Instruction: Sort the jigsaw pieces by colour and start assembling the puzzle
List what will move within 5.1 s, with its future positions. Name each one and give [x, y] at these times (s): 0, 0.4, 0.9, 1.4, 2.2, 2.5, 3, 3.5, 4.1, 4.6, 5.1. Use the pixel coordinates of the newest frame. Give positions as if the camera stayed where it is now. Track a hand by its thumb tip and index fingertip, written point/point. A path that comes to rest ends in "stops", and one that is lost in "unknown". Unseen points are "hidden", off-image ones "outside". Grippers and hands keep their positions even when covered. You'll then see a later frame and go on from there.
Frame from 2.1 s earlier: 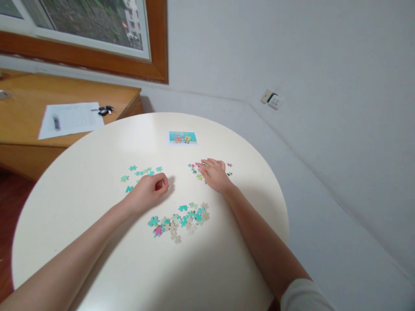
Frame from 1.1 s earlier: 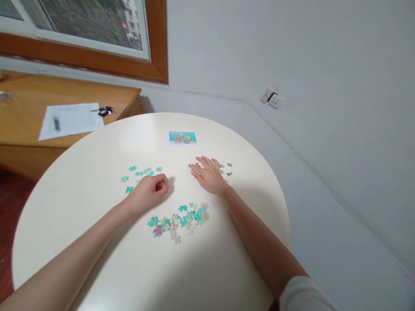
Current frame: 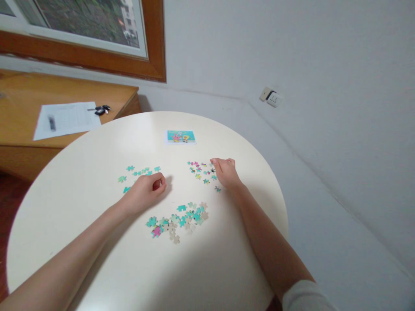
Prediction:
right hand: [215, 159]/[209, 164] [196, 170]/[192, 163] [198, 169]/[192, 162] [199, 169]/[193, 163] [197, 169]/[194, 163] [198, 169]/[195, 163] [209, 162]/[205, 167] [207, 164]/[203, 168] [214, 159]/[209, 163] [213, 160]/[208, 166] unknown

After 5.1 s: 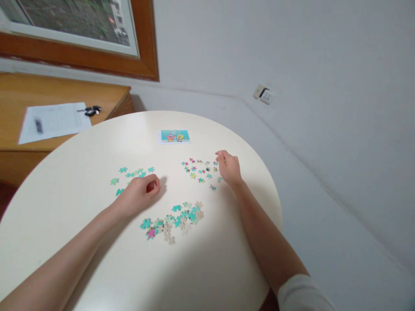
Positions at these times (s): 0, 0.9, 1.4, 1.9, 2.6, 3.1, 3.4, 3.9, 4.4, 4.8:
teal jigsaw piece: hidden hidden hidden hidden hidden hidden hidden [182, 217] [178, 203] [175, 194]
left hand: [161, 186]/[157, 192] [161, 186]/[156, 192] [162, 186]/[157, 192] [161, 187]/[157, 192] [161, 186]/[157, 192] [162, 186]/[154, 193] [162, 186]/[154, 193] [161, 186]/[155, 193] [165, 186]/[159, 197] [173, 197]/[166, 204]

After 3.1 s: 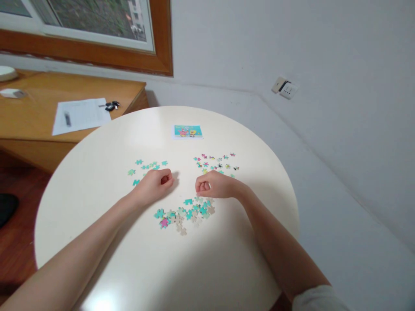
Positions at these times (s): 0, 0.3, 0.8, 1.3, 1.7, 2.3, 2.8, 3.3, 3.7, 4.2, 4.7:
pink jigsaw piece: [164, 222] [164, 222] [164, 222] [164, 222] [164, 222] [164, 222] [164, 222] [165, 222] [163, 224] [159, 220] [236, 155]
teal jigsaw piece: hidden hidden [194, 210] [191, 196] [187, 187] [172, 184] stops
teal and green jigsaw piece: hidden hidden hidden hidden [185, 184] hidden hidden hidden hidden hidden [169, 175]
left hand: [174, 180]/[167, 186] [174, 179]/[167, 185] [174, 179]/[167, 186] [178, 179]/[171, 189] [185, 191]/[178, 197] [172, 186]/[169, 190] [169, 186]/[164, 191] [168, 185]/[163, 192] [167, 186]/[161, 191] stops
right hand: [200, 194]/[199, 196] [200, 209]/[196, 208] [195, 217]/[197, 212] [191, 197]/[193, 195] [187, 189]/[189, 188] [204, 202]/[208, 204] [170, 217]/[174, 213] [163, 232]/[165, 216] [161, 232]/[166, 225] [158, 223]/[163, 222] [236, 153]/[234, 152]

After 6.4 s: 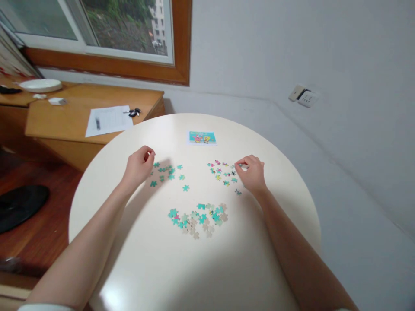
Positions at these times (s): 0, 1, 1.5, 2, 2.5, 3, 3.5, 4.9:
left hand: [153, 155]/[155, 158] [150, 167]/[151, 168] [156, 171]/[156, 172] [158, 174]/[161, 174] [162, 179]/[163, 180] [161, 181]/[164, 179] [164, 181]/[165, 183] [185, 190]/[189, 184]
right hand: [237, 165]/[237, 167] [231, 167]/[230, 170] stops

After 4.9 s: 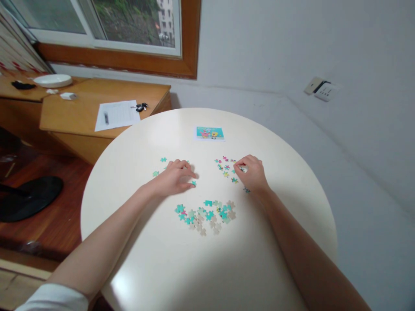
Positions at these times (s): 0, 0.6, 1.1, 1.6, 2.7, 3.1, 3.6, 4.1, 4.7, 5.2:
teal jigsaw piece: [193, 183] [185, 179] hidden hidden hidden hidden hidden hidden hidden hidden
teal patterned jigsaw piece: hidden hidden hidden hidden hidden [228, 215] [226, 211] [230, 214] [244, 182] [253, 161]
left hand: [192, 186]/[195, 180] [186, 183]/[188, 181] [187, 179]/[187, 179] [186, 178]/[186, 178] [186, 177]/[185, 179] stops
right hand: [237, 165]/[236, 168] [222, 180]/[222, 183] [226, 205]/[220, 211] [225, 217]/[222, 213] [227, 217]/[228, 218] [233, 221]/[226, 213] [231, 211]/[227, 213] [235, 223]/[227, 212] [231, 214]/[229, 216] [251, 155]/[250, 157]

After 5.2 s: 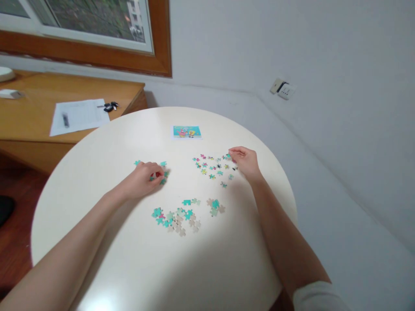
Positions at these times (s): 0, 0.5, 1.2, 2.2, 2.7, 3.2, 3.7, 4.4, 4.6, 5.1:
right hand: [226, 152]/[226, 153] [226, 157]/[226, 157] [235, 153]/[235, 154] [227, 159]/[227, 160] [228, 160]/[227, 161] [230, 175]/[229, 175] [233, 180]/[230, 179] [213, 181]/[214, 179] [219, 175]/[219, 174] [221, 177]/[219, 174]

